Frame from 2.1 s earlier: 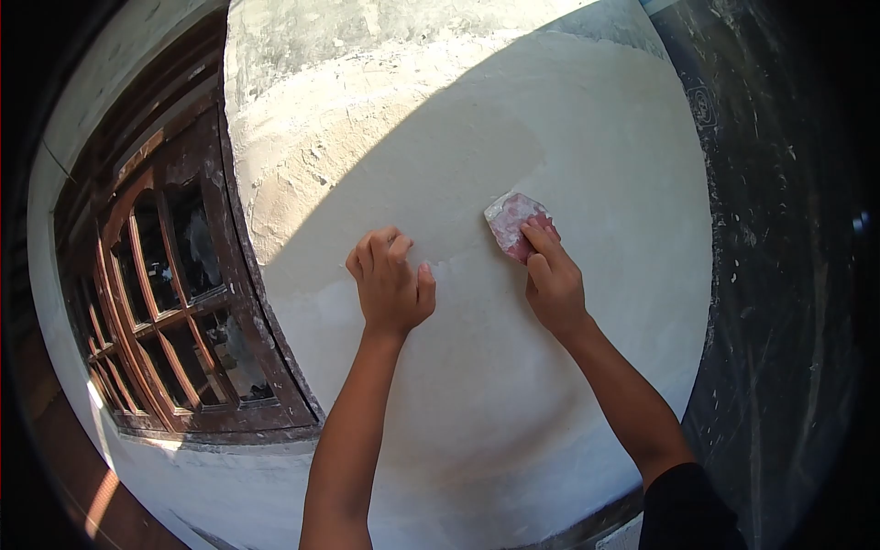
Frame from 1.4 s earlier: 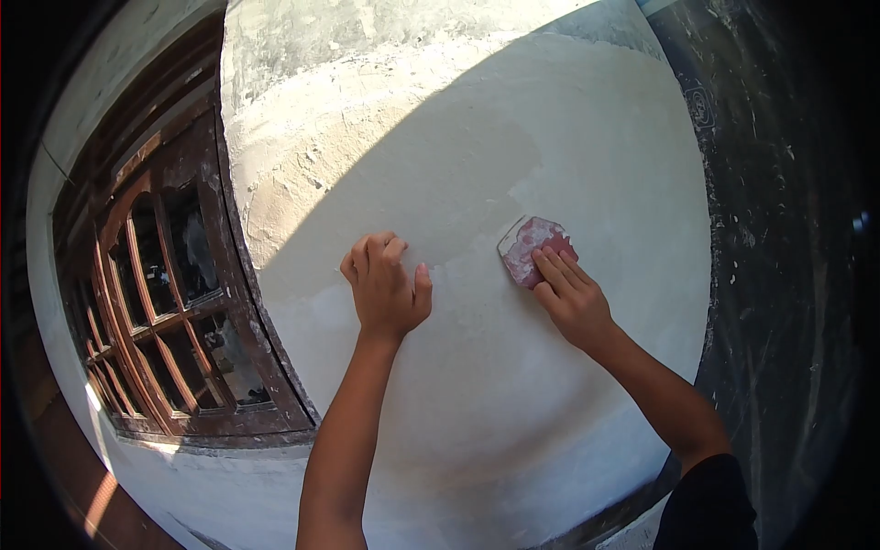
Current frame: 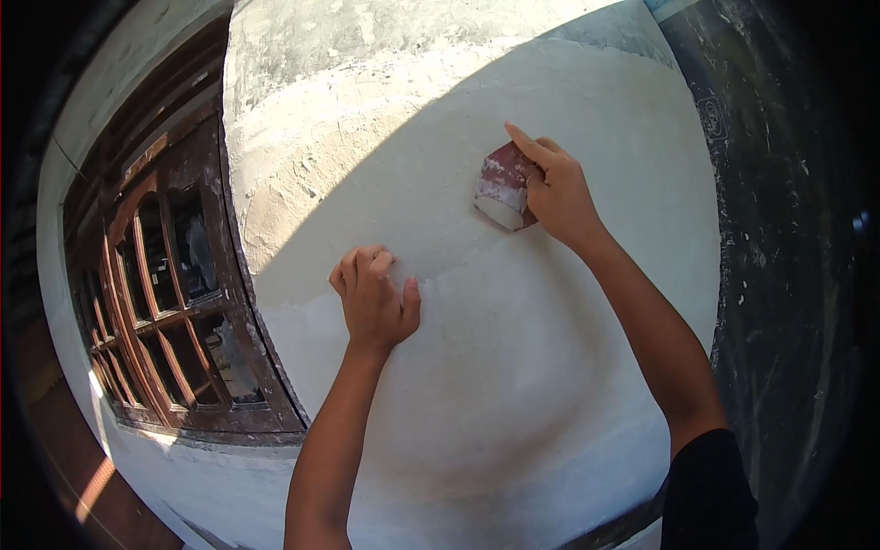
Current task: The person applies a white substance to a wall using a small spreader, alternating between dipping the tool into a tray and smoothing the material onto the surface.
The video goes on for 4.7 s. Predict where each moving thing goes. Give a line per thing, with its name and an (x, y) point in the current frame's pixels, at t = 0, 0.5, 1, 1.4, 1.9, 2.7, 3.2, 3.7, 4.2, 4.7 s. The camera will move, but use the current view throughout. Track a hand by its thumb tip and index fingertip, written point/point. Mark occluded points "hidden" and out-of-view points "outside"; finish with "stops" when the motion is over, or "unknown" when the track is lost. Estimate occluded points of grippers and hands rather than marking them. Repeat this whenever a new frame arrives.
red plastic putty spreader: (506, 187) (525, 174) (517, 184) (525, 188) (529, 185) (501, 216) (557, 181) (583, 304) (655, 401) (680, 498)
left hand: (410, 277)/(393, 253) (410, 281)/(393, 255) (409, 281)/(393, 255) (408, 279)/(393, 253) (409, 279)/(394, 254) (409, 279)/(395, 254) (417, 284)/(397, 254) (488, 335)/(485, 308) (607, 445)/(620, 428) (635, 522)/(644, 508)
right hand: (531, 174)/(502, 132) (546, 170)/(530, 125) (536, 181)/(520, 136) (545, 189)/(541, 142) (550, 184)/(542, 139) (540, 194)/(530, 150) (581, 181)/(582, 140) (610, 292)/(607, 254) (673, 393)/(673, 372) (691, 493)/(690, 483)

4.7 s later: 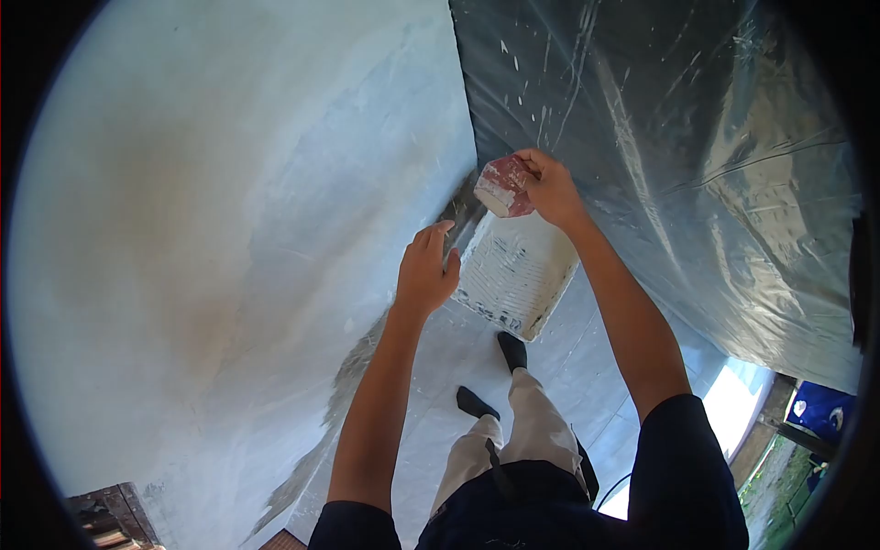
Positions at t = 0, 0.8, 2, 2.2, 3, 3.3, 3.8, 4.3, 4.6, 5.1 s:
red plastic putty spreader: (506, 187) (525, 222) (517, 224) (519, 225) (507, 257) (486, 265) (388, 202) (138, 167) hidden hidden
left hand: (450, 251)/(449, 225) (478, 307)/(456, 300) (471, 299)/(468, 303) (471, 299)/(468, 304) (470, 301)/(468, 304) (451, 300)/(444, 299) (344, 264)/(330, 238) (103, 290)/(64, 268) unknown
right hand: (520, 174)/(511, 159) (533, 221)/(524, 211) (525, 216)/(514, 208) (527, 217)/(518, 210) (516, 249)/(507, 242) (495, 255)/(489, 250) (411, 200)/(399, 185) (157, 149)/(151, 104) unknown

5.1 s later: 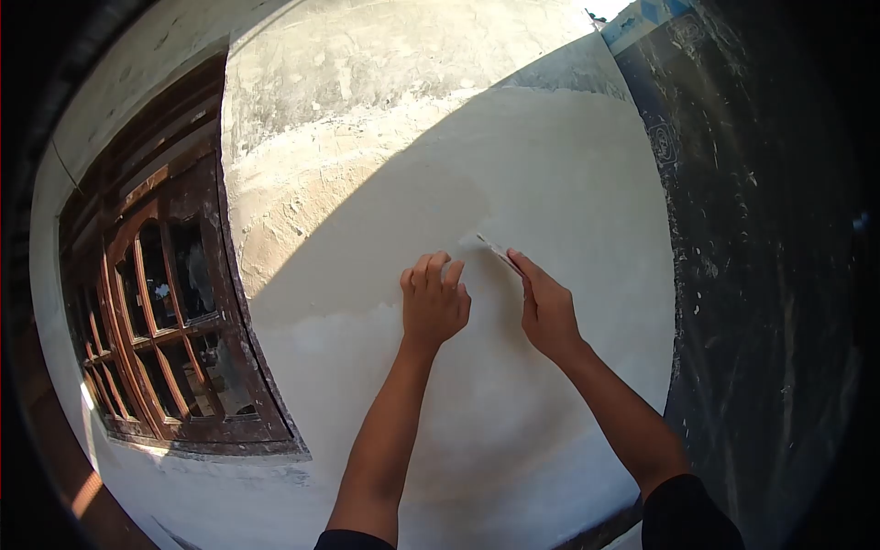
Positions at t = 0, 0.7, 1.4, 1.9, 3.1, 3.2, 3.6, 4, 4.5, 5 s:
red plastic putty spreader: (502, 256) (504, 274) (508, 198) (512, 206) (464, 221) (481, 208) (529, 217) (516, 223) (472, 231) (539, 205)
right hand: (528, 281)/(518, 253) (518, 300)/(503, 276) (525, 194)/(511, 156) (529, 203)/(525, 166) (498, 203)/(487, 169) (508, 200)/(501, 167) (536, 216)/(543, 185) (532, 225)/(542, 193) (509, 219)/(513, 187) (547, 207)/(555, 178)

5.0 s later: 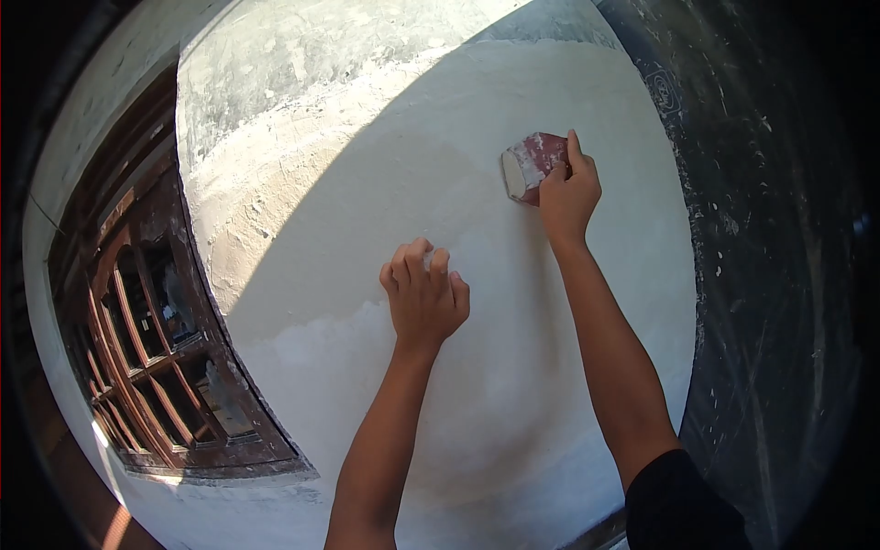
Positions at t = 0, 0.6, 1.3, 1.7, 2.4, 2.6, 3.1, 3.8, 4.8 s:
red plastic putty spreader: (535, 168) (517, 161) (538, 161) (523, 150) (496, 179) (541, 178) (578, 263) (657, 423) (680, 519)
left hand: (450, 277)/(444, 253) (451, 278)/(444, 254) (446, 280)/(439, 255) (448, 279)/(443, 255) (452, 280)/(447, 257) (456, 281)/(452, 258) (490, 296)/(491, 273) (627, 464)/(631, 449) outside/(624, 545)
right hand: (544, 169)/(549, 135) (538, 156)/(540, 122) (560, 155)/(565, 124) (540, 143)/(542, 112) (526, 168)/(524, 132) (568, 170)/(572, 135) (601, 247)/(592, 220) (668, 411)/(663, 398) (686, 514)/(685, 508)

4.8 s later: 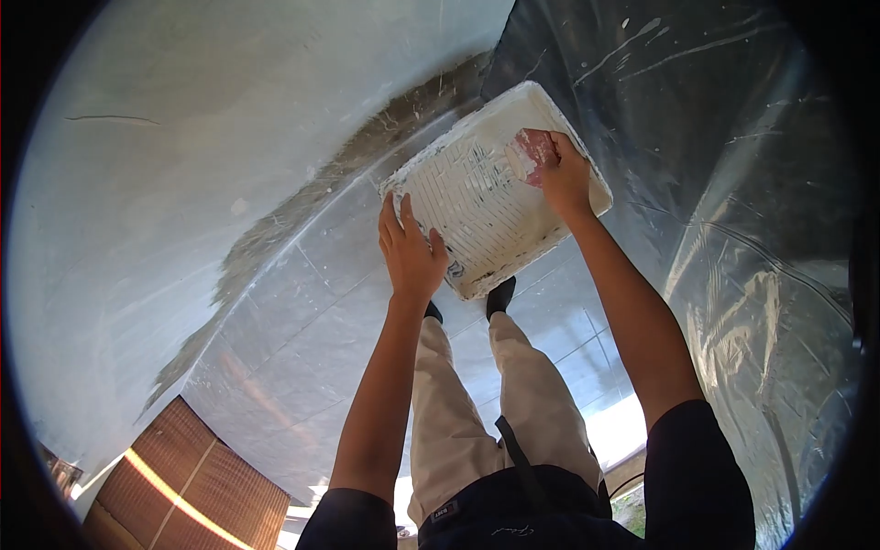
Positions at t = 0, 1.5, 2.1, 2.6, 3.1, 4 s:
red plastic putty spreader: (532, 157) (521, 149) (486, 180) (388, 83) hidden hidden
left hand: (431, 233)/(411, 194) (424, 232)/(396, 220) (408, 232)/(387, 218) (291, 168)/(243, 125) unknown
right hand: (544, 152)/(542, 136) (533, 137)/(533, 123) (495, 167)/(489, 157) (424, 79)/(412, 64) unknown

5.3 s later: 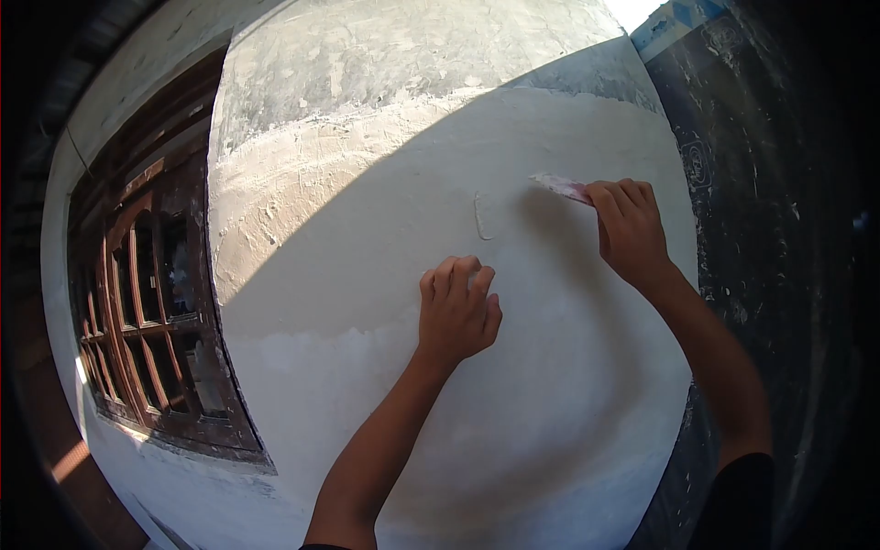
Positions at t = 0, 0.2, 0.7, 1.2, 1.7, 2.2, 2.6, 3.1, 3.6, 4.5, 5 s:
red plastic putty spreader: (565, 188) (548, 171) (491, 199) (494, 132) (492, 177) (498, 195) (511, 196) (503, 197) (549, 191) (552, 181) (498, 192)
left hand: (489, 301)/(489, 271) (489, 301)/(489, 272) (489, 302)/(488, 273) (490, 302)/(489, 274) (490, 302)/(489, 274) (488, 301)/(488, 274) (487, 301)/(487, 279) (496, 317)/(503, 293) (493, 324)/(515, 288) (497, 337)/(512, 298) (499, 338)/(514, 298)
right hand: (601, 207)/(586, 183) (581, 164)/(557, 124) (495, 167)/(465, 159) (503, 127)/(480, 107) (515, 146)/(492, 122) (529, 177)/(516, 147) (544, 177)/(534, 146) (538, 185)/(532, 156) (566, 186)/(568, 154) (562, 175)/(568, 148) (539, 176)/(539, 150)

